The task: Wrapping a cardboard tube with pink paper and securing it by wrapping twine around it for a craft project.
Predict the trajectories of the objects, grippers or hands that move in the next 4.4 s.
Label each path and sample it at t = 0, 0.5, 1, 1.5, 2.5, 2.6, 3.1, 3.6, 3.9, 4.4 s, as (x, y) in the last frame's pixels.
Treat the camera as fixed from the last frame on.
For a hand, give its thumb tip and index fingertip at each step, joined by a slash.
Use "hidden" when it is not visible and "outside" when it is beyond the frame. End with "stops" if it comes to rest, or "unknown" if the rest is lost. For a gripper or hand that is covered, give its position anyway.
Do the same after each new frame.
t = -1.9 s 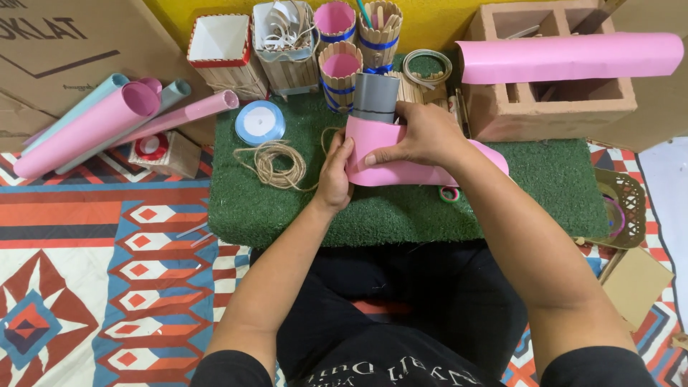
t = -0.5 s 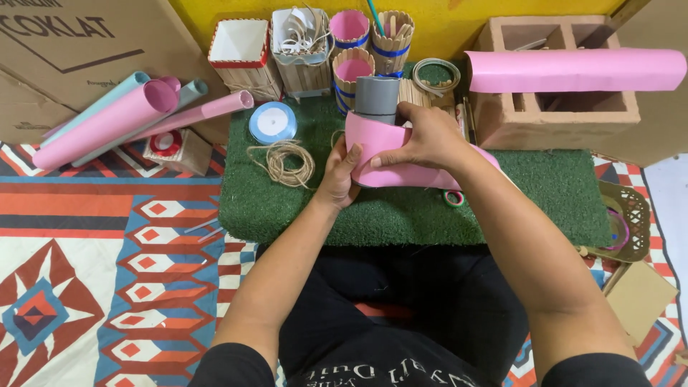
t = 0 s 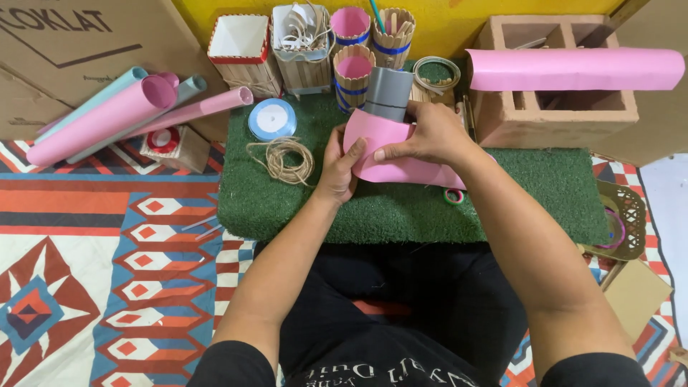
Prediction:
gray tube: (384, 116) (381, 118) (385, 117) (386, 107) (382, 99) (381, 99) (394, 104) (395, 108) (401, 107) (397, 110)
pink paper strip: (393, 153) (399, 152) (401, 152) (402, 144) (398, 141) (399, 139) (403, 143) (403, 145) stops
left hand: (364, 136)/(356, 125) (361, 131)/(364, 110) (362, 133)/(372, 121) (369, 135)/(370, 119) (356, 132)/(371, 127) (354, 130)/(372, 126) (363, 128)/(387, 131) (366, 134)/(377, 128) (371, 134)/(377, 133) (382, 141)/(386, 123)
right hand: (377, 159)/(401, 129) (374, 154)/(402, 130) (378, 152)/(398, 126) (379, 147)/(401, 117) (379, 129)/(409, 111) (382, 146)/(409, 115) (389, 158)/(408, 118) (384, 161)/(401, 112) (387, 157)/(405, 110) (384, 152)/(413, 107)

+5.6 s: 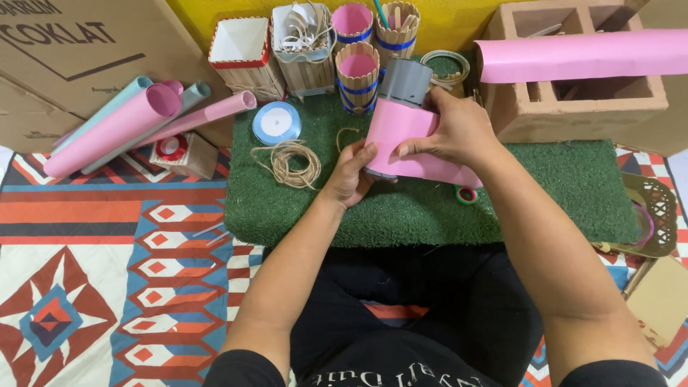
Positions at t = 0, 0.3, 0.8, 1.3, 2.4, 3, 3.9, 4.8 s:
gray tube: (399, 110) (399, 111) (403, 111) (396, 117) (394, 120) (387, 122) (374, 145) (372, 146)
pink paper strip: (406, 144) (403, 143) (408, 148) (400, 151) (400, 154) (400, 157) (388, 181) (386, 182)
left hand: (375, 141)/(385, 143) (367, 135)/(383, 146) (373, 139)/(381, 136) (363, 131)/(375, 139) (377, 138)/(379, 140) (380, 152)/(386, 138) (361, 189)/(381, 147) (354, 183)/(379, 149)
right hand: (394, 153)/(426, 113) (389, 146)/(425, 113) (387, 154)/(414, 137) (376, 165)/(404, 138) (376, 167)/(405, 141) (406, 148)/(414, 128) (395, 174)/(400, 155) (393, 160)/(396, 153)

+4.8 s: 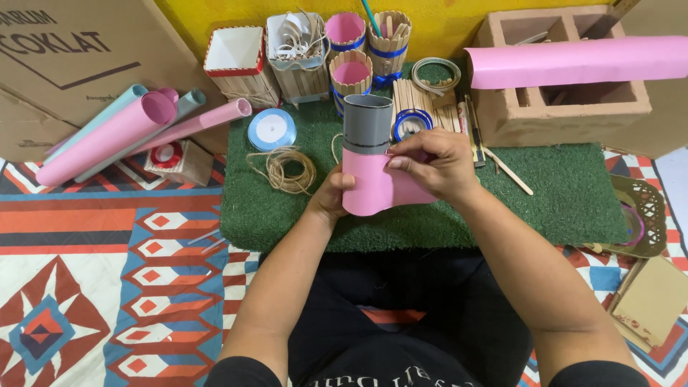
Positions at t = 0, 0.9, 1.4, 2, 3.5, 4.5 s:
gray tube: (367, 148) (367, 148) (368, 147) (367, 143) (361, 142) (365, 133)
pink paper strip: (381, 184) (380, 182) (377, 181) (376, 176) (371, 174) (381, 161)
left hand: (350, 185)/(374, 151) (357, 184)/(378, 151) (356, 179)/(380, 145) (360, 176)/(380, 146) (348, 181)/(373, 144) (374, 162)/(374, 141)
right hand: (387, 161)/(389, 154) (381, 159)/(392, 154) (382, 158)/(393, 155) (383, 150)/(393, 148) (373, 153)/(386, 143) (372, 199)/(384, 164)

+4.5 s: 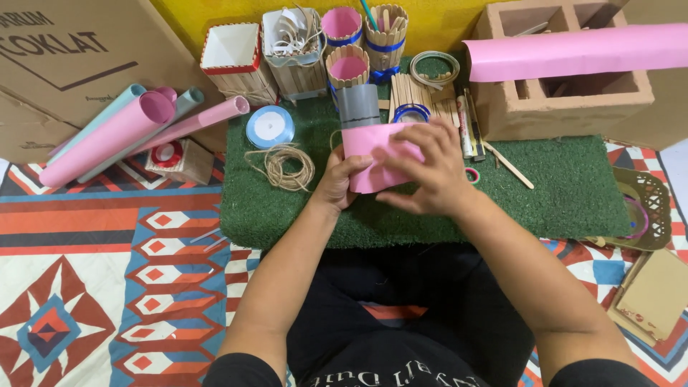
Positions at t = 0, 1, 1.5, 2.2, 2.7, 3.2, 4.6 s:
gray tube: (362, 129) (362, 130) (356, 137) (371, 139) (368, 135) (364, 136) (335, 127)
pink paper strip: (378, 157) (376, 150) (385, 163) (385, 165) (381, 161) (378, 162) (360, 153)
left hand: (371, 158)/(372, 138) (379, 164)/(375, 138) (371, 180)/(366, 132) (380, 181)/(381, 142) (380, 168)/(375, 141) (381, 167)/(377, 138) (362, 147)/(351, 124)
right hand: (370, 195)/(381, 160) (371, 188)/(376, 177) (405, 157)/(411, 136) (399, 149)/(405, 149) (393, 147)/(400, 147) (380, 151)/(389, 147) (411, 137)/(408, 133)

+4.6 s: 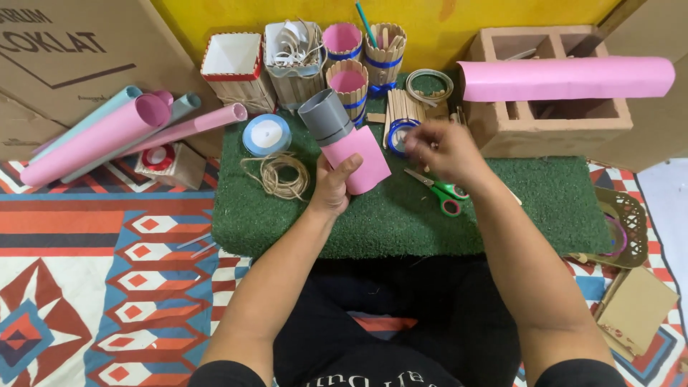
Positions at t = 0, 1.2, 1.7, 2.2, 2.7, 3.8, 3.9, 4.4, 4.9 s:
gray tube: (337, 135) (335, 145) (335, 143) (336, 143) (334, 141) (343, 145) (348, 151) (363, 159) (353, 153)
pink paper strip: (360, 161) (359, 171) (358, 170) (360, 169) (358, 167) (365, 173) (367, 181) (375, 194) (363, 184)
thin white tape roll: (429, 85) (427, 73) (435, 90) (424, 98) (436, 77) (418, 125) (412, 137) (410, 156) (405, 172)
left hand: (362, 156)/(352, 134) (342, 191)/(362, 135) (341, 180)/(364, 133) (345, 180)/(364, 132) (345, 178)/(364, 130) (347, 181)/(373, 129) (345, 196)/(378, 137) (362, 207)/(390, 159) (341, 187)/(380, 152)
right hand: (410, 148)/(407, 145) (420, 104)/(427, 94) (431, 112)/(433, 99) (418, 117)/(418, 111) (436, 96)/(437, 94) (449, 104)/(432, 101) (442, 119)/(425, 114) (445, 134)/(433, 140) (416, 174)/(415, 166)

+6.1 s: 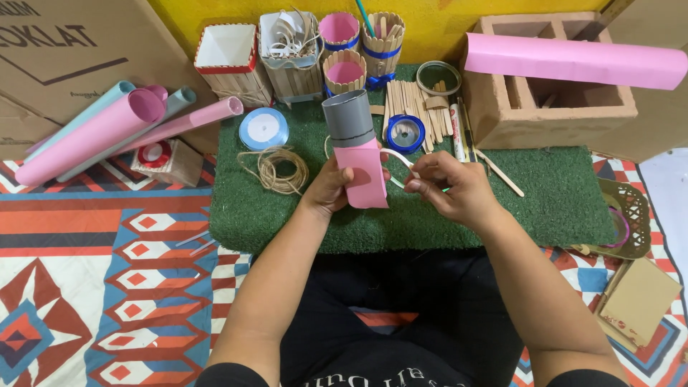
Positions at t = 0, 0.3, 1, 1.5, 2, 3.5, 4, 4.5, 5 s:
gray tube: (355, 144) (356, 145) (356, 144) (358, 144) (356, 143) (373, 181) (388, 184) (394, 174) (357, 190)
pink paper strip: (362, 175) (363, 176) (363, 175) (365, 176) (364, 176) (378, 151) (374, 156) (386, 147) (352, 177)
thin white tape roll: (396, 170) (397, 171) (395, 170) (400, 170) (397, 170) hidden (413, 159) (432, 157) (399, 165)
left hand: (348, 172)/(375, 144) (349, 173)/(377, 145) (351, 172)/(376, 144) (352, 174)/(377, 144) (351, 174)/(377, 143) (385, 167)/(370, 142) (396, 167)/(390, 156) (362, 182)/(320, 112) (348, 175)/(364, 143)
right hand: (410, 180)/(415, 168) (412, 182)/(419, 169) (412, 180)/(418, 171) (415, 182)/(429, 171) (418, 182)/(415, 173) (418, 150)/(413, 152) (388, 165)/(406, 153) (391, 167)/(429, 146) (356, 201)/(385, 177)

